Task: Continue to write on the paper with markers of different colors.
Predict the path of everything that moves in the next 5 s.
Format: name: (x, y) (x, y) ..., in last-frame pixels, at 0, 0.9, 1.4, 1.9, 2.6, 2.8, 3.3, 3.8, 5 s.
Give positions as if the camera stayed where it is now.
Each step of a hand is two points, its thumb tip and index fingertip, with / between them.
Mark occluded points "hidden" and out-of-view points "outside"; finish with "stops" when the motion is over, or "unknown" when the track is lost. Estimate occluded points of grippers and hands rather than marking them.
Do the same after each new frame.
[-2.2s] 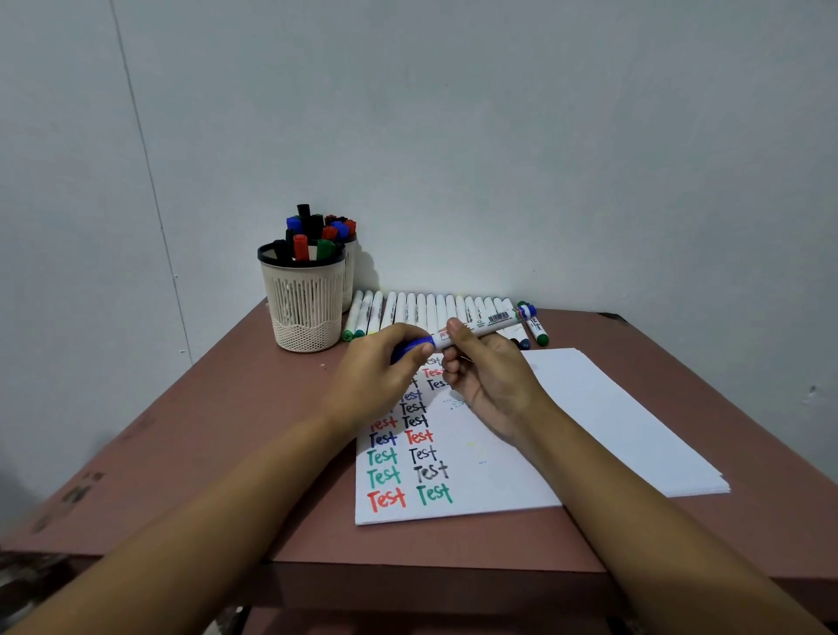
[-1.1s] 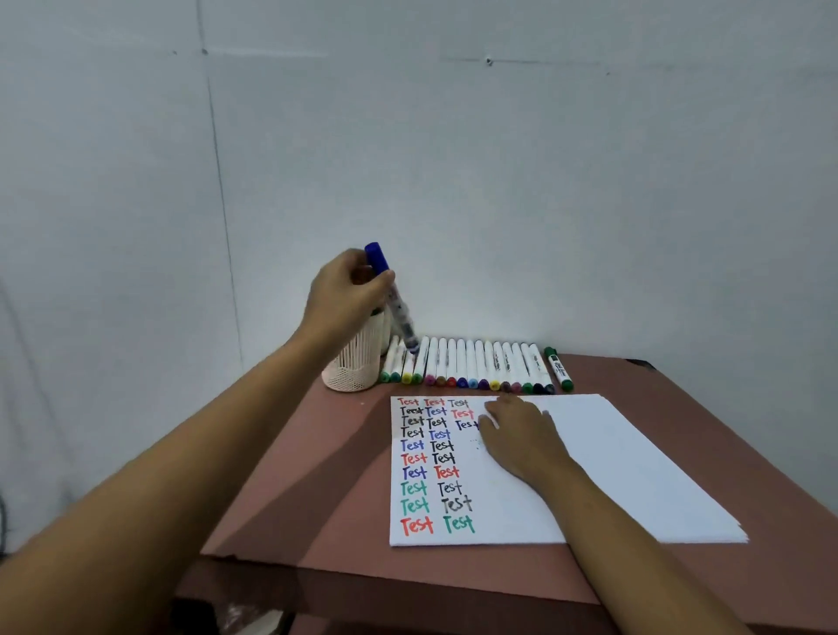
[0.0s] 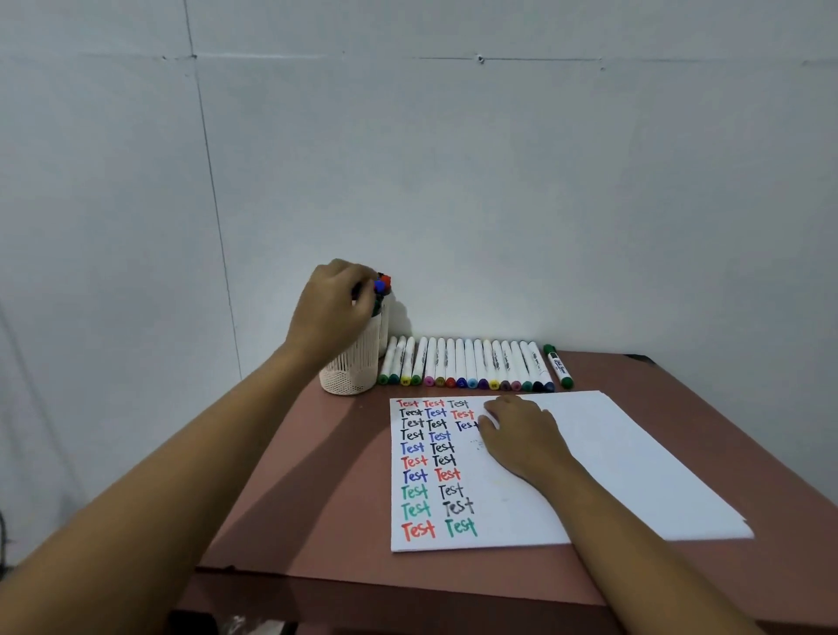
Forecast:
green-capped whiteboard marker: (558, 367) (558, 367) (558, 340) (483, 389) (487, 382) (488, 381) (524, 367) (501, 384) (495, 390)
left hand: (364, 282)/(371, 275) (442, 403)/(443, 392) (435, 390)/(433, 377) (462, 400)/(455, 388) (474, 396)/(471, 398) (477, 394)/(476, 399) (449, 362)/(447, 381) (415, 376)/(407, 362) (421, 382)/(418, 372)
right hand: (482, 410)/(485, 405) (573, 377)/(571, 377) (576, 347)/(573, 356) (515, 356)/(500, 380) (481, 364)/(477, 391) (483, 362)/(477, 389) (524, 345)/(512, 358) (469, 404)/(487, 392) (467, 406)/(483, 396)

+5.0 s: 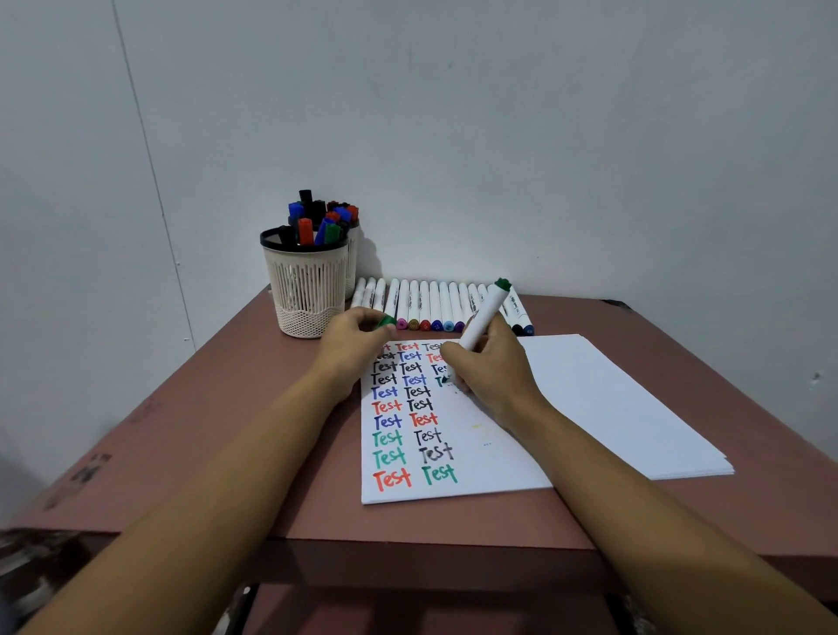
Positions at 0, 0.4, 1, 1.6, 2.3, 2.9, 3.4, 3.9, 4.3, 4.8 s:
green-capped whiteboard marker: (477, 329) (477, 327) (482, 326) (486, 327) (506, 315) (476, 315) (473, 319) (437, 295) (347, 225) (279, 201)
left hand: (392, 322)/(390, 312) (393, 322)/(390, 314) (394, 322)/(389, 315) (395, 322)/(390, 314) (418, 327)/(416, 303) (437, 335)/(438, 320) (435, 327)/(443, 341) (409, 297)/(412, 298) (338, 209)/(325, 189) (277, 185)/(270, 158)
right hand: (444, 347)/(462, 336) (445, 347)/(461, 334) (450, 342)/(466, 329) (456, 337)/(470, 327) (482, 317)/(485, 316) (462, 309)/(466, 312) (455, 320)/(457, 318) (489, 286)/(475, 303) (459, 353)/(456, 340) (456, 353)/(452, 339)

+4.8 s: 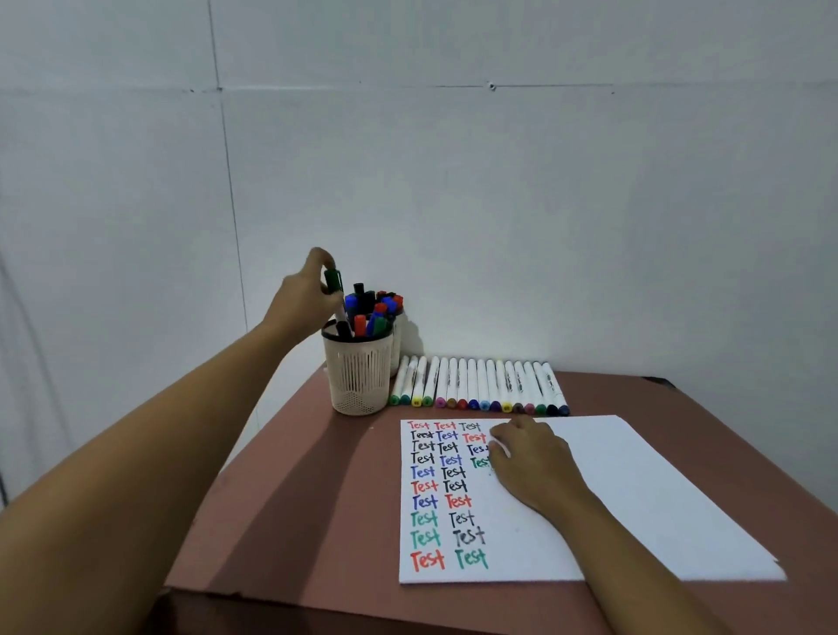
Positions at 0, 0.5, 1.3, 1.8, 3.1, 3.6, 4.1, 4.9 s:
green-capped whiteboard marker: (339, 304) (340, 313) (342, 328) stops
white art marker with navy ends: (555, 388) (555, 388) (555, 388) (580, 380) (514, 409) (511, 403) (541, 402) (521, 411)
left hand: (338, 289)/(333, 268) (362, 296)/(365, 298) (440, 420)/(444, 413) (434, 406)/(438, 401) (481, 429)/(478, 406) (483, 425)/(469, 391) (413, 397)/(421, 383) (430, 398)/(433, 398)
right hand: (491, 434)/(488, 419) (493, 434)/(489, 419) (571, 397)/(563, 402) (599, 385)/(602, 387) (498, 400)/(492, 412) (506, 390)/(502, 403) (493, 427)/(505, 423) (480, 445)/(489, 442)

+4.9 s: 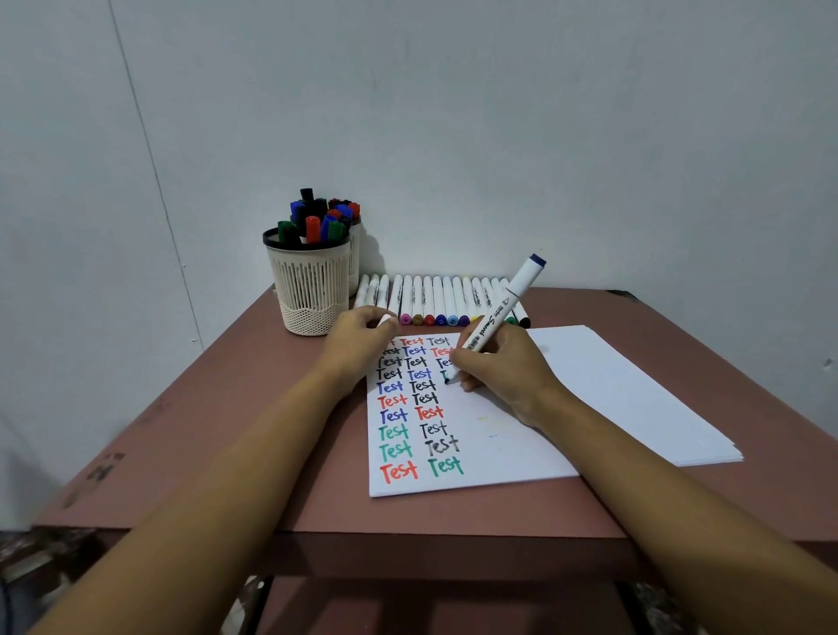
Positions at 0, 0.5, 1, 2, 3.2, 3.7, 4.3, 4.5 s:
white art marker with navy ends: (496, 317) (490, 316) (511, 323) (515, 320) (520, 316) (547, 308) (529, 308) (512, 309)
left hand: (394, 312)/(398, 313) (394, 313)/(399, 313) (395, 314)/(400, 313) (397, 316)/(401, 316) (396, 314)/(401, 317) (408, 308)/(416, 286) (448, 334)/(452, 323) (445, 327)/(455, 326)
right hand: (450, 357)/(461, 353) (449, 357)/(462, 357) (459, 353)/(480, 351) (464, 350)/(493, 351) (472, 345)/(498, 344) (490, 303)/(494, 318) (474, 308)/(477, 314) (465, 307)/(466, 313)

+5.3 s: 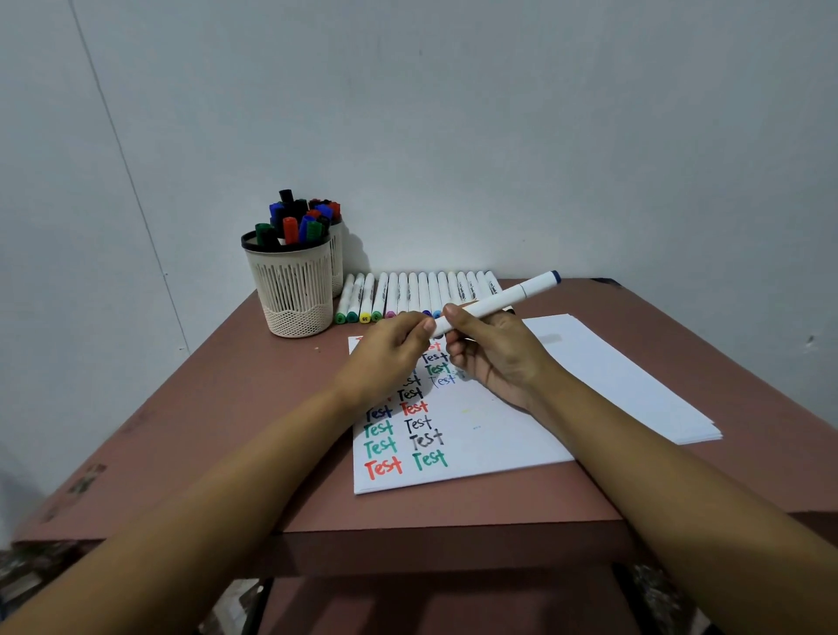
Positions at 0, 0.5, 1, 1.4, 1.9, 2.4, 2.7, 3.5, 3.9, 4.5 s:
white art marker with navy ends: (487, 305) (435, 289) (294, 193) (251, 185) (267, 208) (264, 214) stops
white art marker with black ends: (494, 284) (494, 284) (494, 284) (494, 284) (494, 284) (494, 284) (497, 286) (466, 257) (445, 311) (471, 306)
left hand: (434, 320)/(427, 349) (389, 285)/(393, 291) (261, 141)/(254, 136) (240, 135)/(225, 116) (269, 199)/(264, 182) (398, 340)/(394, 328) (399, 340)/(397, 327) (390, 312)/(376, 279) (405, 330)/(400, 315) (432, 330)/(424, 316)
right hand: (442, 308)/(439, 320) (472, 278)/(462, 294) (462, 339)/(459, 358) (451, 344)/(446, 339) (452, 344)/(447, 338) (452, 346)/(450, 350) (516, 288)/(516, 299) (519, 277)/(506, 285) (493, 292)/(487, 301) (443, 305)/(441, 317)

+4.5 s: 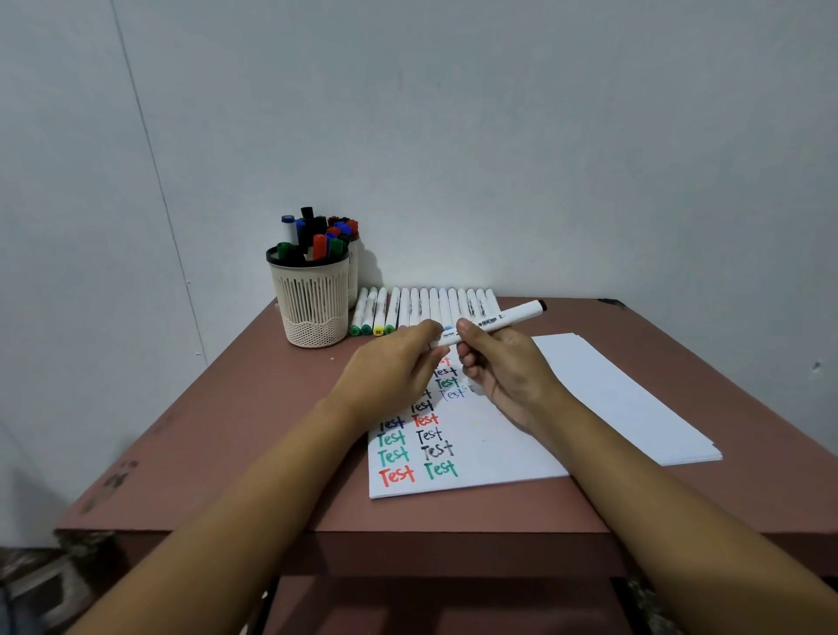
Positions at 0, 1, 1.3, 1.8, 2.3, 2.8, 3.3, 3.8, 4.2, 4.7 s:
white art marker with black ends: (484, 325) (508, 333) (502, 337) (500, 336) (500, 334) (501, 331) (503, 331) (504, 327) (522, 327) (532, 324)
left hand: (445, 345)/(437, 332) (381, 328)/(368, 305) (385, 332)/(375, 321) (386, 334)/(377, 322) (387, 335)/(378, 323) (389, 337)/(379, 325) (388, 336)/(380, 324) (388, 337)/(381, 325) (390, 336)/(383, 324) (435, 352)/(432, 337)
right hand: (456, 322)/(454, 334) (458, 359)/(472, 361) (454, 367)/(466, 370) (454, 367)/(464, 372) (455, 363)/(467, 371) (461, 361)/(473, 369) (461, 363)/(473, 369) (468, 357)/(476, 365) (470, 345)/(481, 354) (477, 322)/(479, 326)

